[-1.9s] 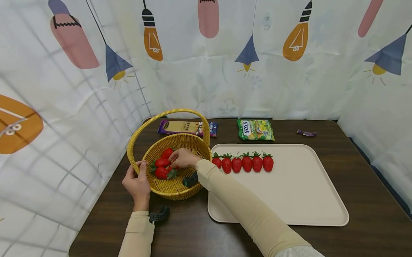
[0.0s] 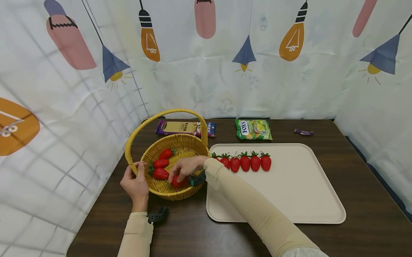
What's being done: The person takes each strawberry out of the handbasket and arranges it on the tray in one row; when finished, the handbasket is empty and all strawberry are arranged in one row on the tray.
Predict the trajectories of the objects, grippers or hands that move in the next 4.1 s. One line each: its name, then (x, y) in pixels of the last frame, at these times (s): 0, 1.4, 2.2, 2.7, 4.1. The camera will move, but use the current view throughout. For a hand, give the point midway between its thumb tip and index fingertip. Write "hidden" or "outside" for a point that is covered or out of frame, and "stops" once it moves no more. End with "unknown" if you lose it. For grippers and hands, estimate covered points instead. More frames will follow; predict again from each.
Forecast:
red strawberry with green leaves: (179, 182) (198, 157) (237, 155) (251, 153) (280, 157)
right hand: (166, 184) (188, 155) (228, 154) (244, 151) (274, 154)

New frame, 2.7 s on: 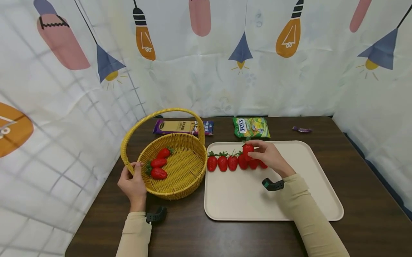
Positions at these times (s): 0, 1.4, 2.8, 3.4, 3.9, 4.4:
red strawberry with green leaves: (248, 151) (277, 155) (274, 160) stops
right hand: (241, 149) (272, 152) (269, 156) (277, 145) (251, 141) (210, 140)

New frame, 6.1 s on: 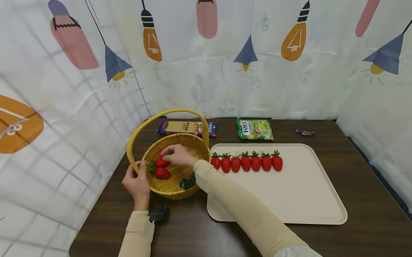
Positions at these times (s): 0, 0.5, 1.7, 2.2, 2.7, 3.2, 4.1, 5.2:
red strawberry with green leaves: (162, 173) (162, 173) (157, 182) (160, 186) (166, 174) (178, 166) (235, 164) (274, 159)
right hand: (154, 158) (156, 166) (143, 181) (147, 188) (153, 176) (166, 167) (227, 162) (268, 155)

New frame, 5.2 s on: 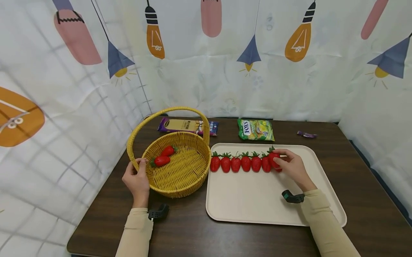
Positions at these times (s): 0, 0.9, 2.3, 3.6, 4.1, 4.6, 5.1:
red strawberry with green leaves: (274, 160) (294, 162) (288, 163) stops
right hand: (269, 156) (290, 158) (294, 156) (211, 141) (182, 151) (167, 152) (160, 146)

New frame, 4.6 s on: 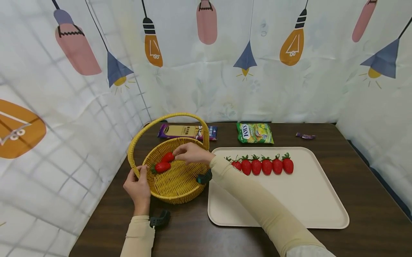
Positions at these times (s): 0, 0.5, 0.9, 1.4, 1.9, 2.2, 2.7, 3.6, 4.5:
red strawberry with green leaves: (162, 167) (162, 167) (162, 167) (161, 167) (164, 177) (164, 181) (165, 188) (163, 185) (180, 171)
right hand: (167, 157) (161, 152) (156, 154) (153, 165) (153, 173) (152, 179) (154, 187) (151, 186) (169, 170)

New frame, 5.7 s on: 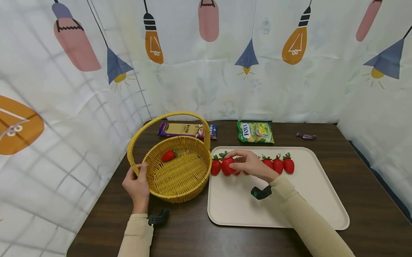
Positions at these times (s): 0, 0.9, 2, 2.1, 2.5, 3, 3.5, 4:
red strawberry with green leaves: (229, 165) (263, 163) (302, 157) (305, 158) (307, 162) (301, 165) stops
right hand: (221, 162) (258, 160) (299, 155) (301, 155) (303, 159) (299, 162) (298, 163) (306, 160)

